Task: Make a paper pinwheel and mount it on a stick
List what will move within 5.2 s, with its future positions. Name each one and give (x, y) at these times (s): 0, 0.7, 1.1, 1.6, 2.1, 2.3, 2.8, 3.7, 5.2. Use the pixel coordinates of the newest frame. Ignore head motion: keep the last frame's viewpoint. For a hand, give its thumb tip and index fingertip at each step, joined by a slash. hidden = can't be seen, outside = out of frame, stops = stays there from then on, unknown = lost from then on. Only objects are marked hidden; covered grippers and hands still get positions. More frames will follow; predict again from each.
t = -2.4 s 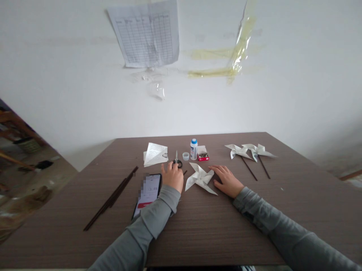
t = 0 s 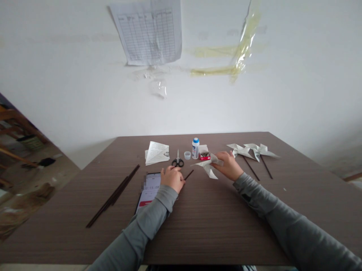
white paper pinwheel head: (208, 164) (207, 177) (206, 176) (207, 175) (207, 175) (208, 174) (209, 170) (207, 181) (207, 181)
thin dark brown stick: (185, 179) (188, 173) (194, 174) (195, 174) (195, 174) (195, 174) (194, 174) (192, 182) (192, 182)
left hand: (181, 182)/(185, 186) (181, 175)/(187, 175) (187, 176)/(193, 177) (186, 176)/(194, 176) (186, 176)/(194, 177) (186, 176)/(194, 176) (185, 175)/(194, 175) (187, 182)/(192, 184) (187, 183)/(192, 183)
right hand: (209, 163)/(209, 162) (215, 174)/(207, 176) (214, 174)/(206, 174) (213, 170)/(208, 171) (213, 171)/(206, 169) (213, 170)/(206, 169) (211, 169)/(209, 171) (208, 180)/(211, 182) (207, 181)/(207, 179)

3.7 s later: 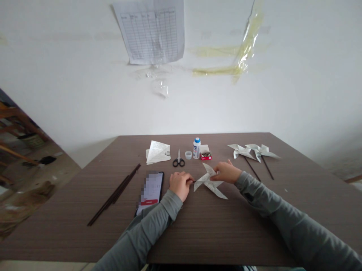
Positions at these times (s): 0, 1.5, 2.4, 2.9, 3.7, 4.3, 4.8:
right hand: (210, 179)/(213, 182) (209, 181)/(209, 179) (211, 179)/(209, 176) (211, 178)/(208, 176) (211, 179)/(207, 175) (211, 179)/(207, 175) (210, 180)/(208, 178)

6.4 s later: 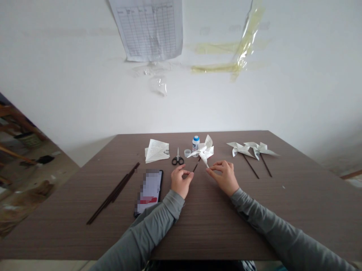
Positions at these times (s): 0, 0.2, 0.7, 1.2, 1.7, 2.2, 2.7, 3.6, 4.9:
white paper pinwheel head: (203, 151) (207, 151) (207, 151) (206, 148) (214, 146) (223, 148) (219, 151) (227, 149) (229, 148)
thin dark brown stick: (195, 169) (199, 170) (204, 174) (205, 173) (213, 169) (228, 168) (229, 169) (236, 169) (239, 165)
left hand: (191, 174)/(191, 176) (195, 175)/(196, 177) (200, 180)/(201, 182) (202, 184)/(203, 186) (201, 185)/(202, 185) (199, 189)/(200, 186) (199, 189)/(201, 186) (198, 190)/(201, 185) (199, 189)/(201, 182)
right hand: (204, 167)/(207, 171) (202, 165)/(205, 169) (202, 169)/(205, 171) (204, 169)/(206, 172) (211, 164)/(213, 168) (225, 162)/(227, 167) (228, 163)/(226, 163) (233, 162)/(230, 161) (207, 177)/(203, 167)

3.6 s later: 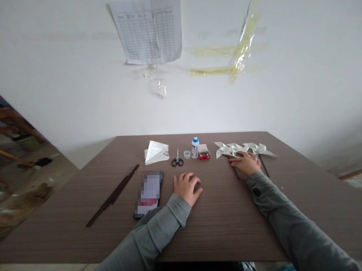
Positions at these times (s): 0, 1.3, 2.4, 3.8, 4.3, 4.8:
square white paper sheet with dark mark: (157, 151) (157, 151) (158, 150) (161, 150) (173, 162) (181, 173)
left hand: (198, 191)/(200, 186) (198, 190)/(201, 183) (164, 160)/(165, 156) (159, 157)/(161, 159) (169, 165)/(173, 171) (184, 186)/(187, 191)
right hand: (232, 163)/(229, 162) (207, 178)/(202, 168) stops

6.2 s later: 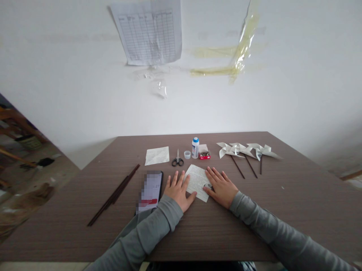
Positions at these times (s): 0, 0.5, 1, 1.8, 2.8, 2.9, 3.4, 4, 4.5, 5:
square white paper sheet with dark mark: (197, 182) (198, 181) (198, 180) (199, 179) (199, 178) stops
left hand: (192, 192)/(190, 176) (191, 190)/(188, 175) (194, 189)/(197, 178) (192, 189)/(186, 174) (188, 190)/(191, 181) (186, 187)/(190, 182) (184, 181)/(188, 184) (186, 181)/(194, 173) (188, 182)/(193, 175) (190, 181)/(193, 176)
right hand: (204, 186)/(202, 173) (208, 181)/(205, 168) (203, 187)/(194, 176) (205, 184)/(208, 170) (214, 183)/(205, 179) (213, 182)/(206, 180) (209, 176)/(208, 179) (209, 175)/(203, 173) stops

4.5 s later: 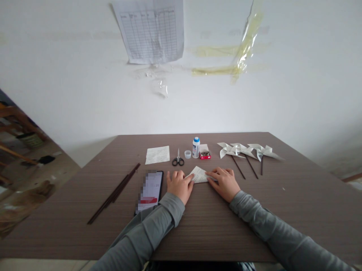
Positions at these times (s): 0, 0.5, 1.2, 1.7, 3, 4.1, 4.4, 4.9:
left hand: (188, 181)/(194, 175) (190, 181)/(194, 175) (191, 177)/(197, 176) (191, 178)/(199, 171) (194, 179)/(197, 170) (194, 179)/(196, 170) (194, 179)/(198, 170) (198, 180)/(197, 170)
right hand: (208, 177)/(203, 174) (208, 177)/(203, 175) (209, 178)/(203, 177) (209, 178)/(203, 176) (209, 179)/(209, 172) (220, 180)/(210, 173) (210, 178)/(206, 176) (202, 180)/(202, 172)

